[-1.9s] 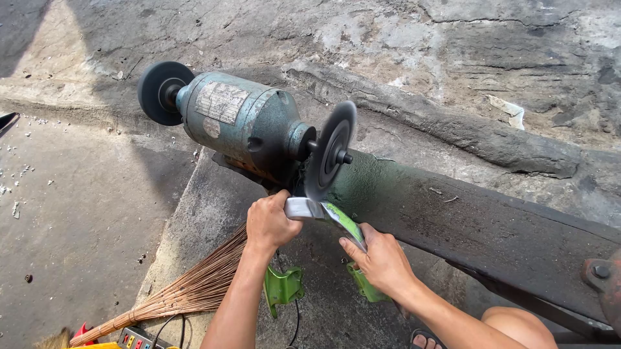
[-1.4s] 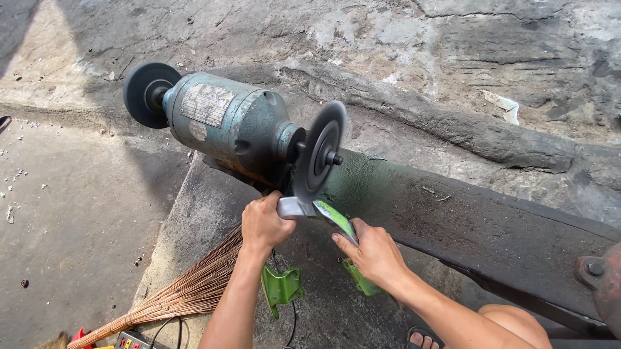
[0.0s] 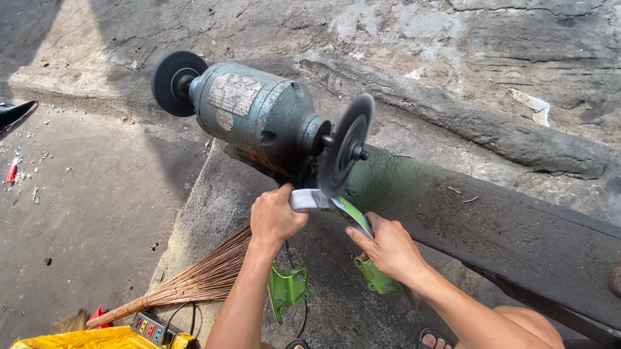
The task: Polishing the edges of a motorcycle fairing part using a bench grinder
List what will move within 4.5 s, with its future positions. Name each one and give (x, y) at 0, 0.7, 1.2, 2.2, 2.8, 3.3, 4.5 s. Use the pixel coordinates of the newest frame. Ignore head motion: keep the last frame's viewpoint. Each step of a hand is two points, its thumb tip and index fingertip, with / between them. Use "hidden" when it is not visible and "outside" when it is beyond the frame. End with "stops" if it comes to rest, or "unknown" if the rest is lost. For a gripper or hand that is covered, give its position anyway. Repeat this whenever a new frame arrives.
left hand: (299, 213)/(292, 202) (295, 211)/(287, 201) (297, 214)/(288, 203) (288, 210)/(279, 200) (290, 210)/(281, 199) stops
right hand: (349, 232)/(359, 231) (350, 230)/(360, 224) (350, 232)/(360, 228) (343, 223)/(352, 219) (342, 223)/(352, 218) (346, 224)/(354, 221) (343, 219)/(354, 216)

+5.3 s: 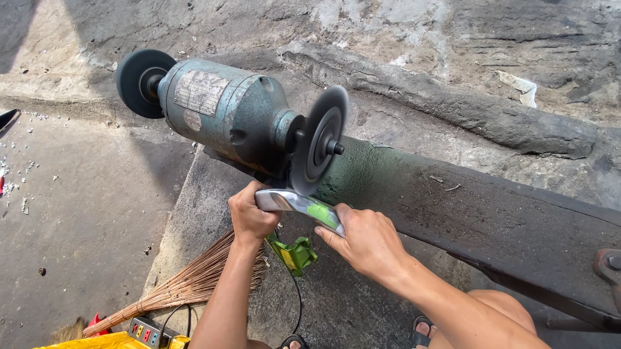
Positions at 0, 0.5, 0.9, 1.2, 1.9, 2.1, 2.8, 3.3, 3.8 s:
green and silver U-shaped motorcycle grab rail: (301, 203) (297, 197) (286, 196) (289, 198) (307, 195) (301, 192) (299, 246) (301, 263) (308, 227)
left hand: (278, 200)/(269, 197) (276, 195)/(265, 194) (264, 195)/(253, 192) (265, 196)/(256, 192) (279, 201)/(272, 194) (272, 198)/(264, 191) (287, 261)/(283, 240) (292, 284)/(298, 254) (280, 228)/(270, 222)
right hand: (324, 230)/(339, 221) (319, 222)/(333, 214) (311, 220)/(324, 211) (314, 223)/(328, 213) (325, 219)/(340, 219) (316, 214)/(332, 215) (327, 265)/(339, 253) (336, 277)/(339, 257) (326, 261)/(337, 258)

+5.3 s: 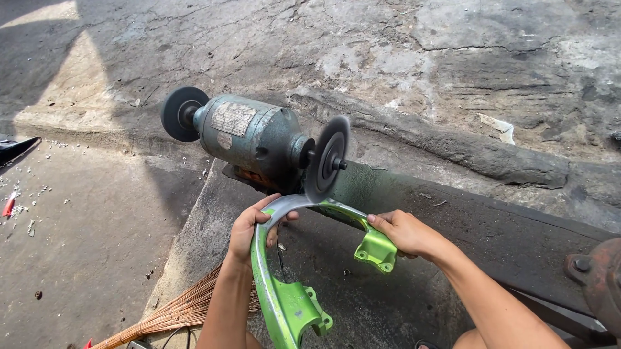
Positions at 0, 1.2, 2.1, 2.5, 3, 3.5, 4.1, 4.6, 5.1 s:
left hand: (264, 216)/(278, 193) (266, 219)/(281, 196) (270, 224)/(283, 199) (271, 224)/(285, 199) (268, 221)/(281, 199) (263, 214)/(277, 194) (265, 211)/(280, 192) (272, 206)/(287, 190) (269, 208)/(284, 191)

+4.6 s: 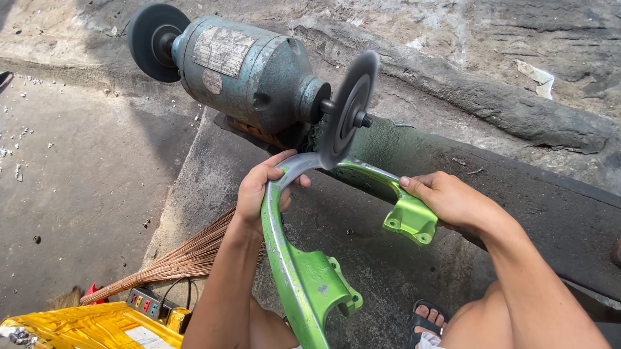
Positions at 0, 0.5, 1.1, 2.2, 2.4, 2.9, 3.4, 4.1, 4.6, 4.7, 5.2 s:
left hand: (276, 170)/(293, 149) (273, 172)/(290, 151) (272, 173)/(290, 151) (269, 172)/(287, 150) (262, 173)/(282, 150) (267, 171)/(286, 150) (264, 171)/(283, 148) (263, 169)/(282, 147) (265, 167)/(284, 145) (262, 170)/(281, 145) (268, 179)/(288, 153)
right hand: (408, 179)/(410, 204) (407, 180)/(408, 206) (408, 182)/(409, 208) (404, 182)/(405, 205) (399, 180)/(400, 205) (401, 179)/(404, 205) (400, 178)/(399, 201) (397, 178)/(396, 199) (400, 175)/(396, 193) (397, 175)/(394, 196) (406, 180)/(402, 203)

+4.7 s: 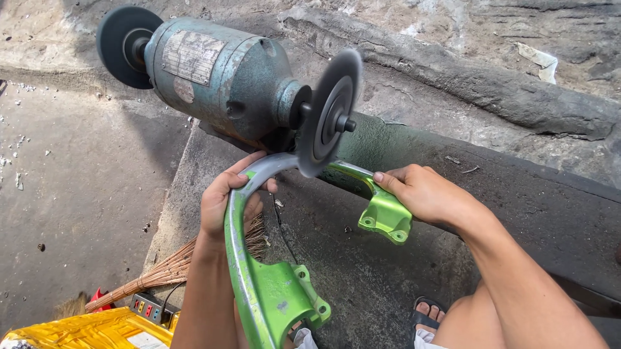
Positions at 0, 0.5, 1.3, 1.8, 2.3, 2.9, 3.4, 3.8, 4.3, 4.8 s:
green and silver U-shaped motorcycle grab rail: (271, 165) (278, 173) (269, 195) outside (73, 218) (143, 232) (241, 199) (250, 190) (257, 184) (260, 184)
left hand: (239, 179)/(261, 151) (246, 189)/(269, 159) (265, 222)/(257, 209) (20, 223)/(15, 216) (3, 264)/(10, 259) (167, 255)/(155, 232) (247, 213)/(236, 205) (255, 204)/(235, 194) (261, 199)/(239, 188) (266, 199)/(243, 189)
right hand: (383, 177)/(382, 198) (391, 182)/(391, 206) (348, 222)/(357, 206) unknown

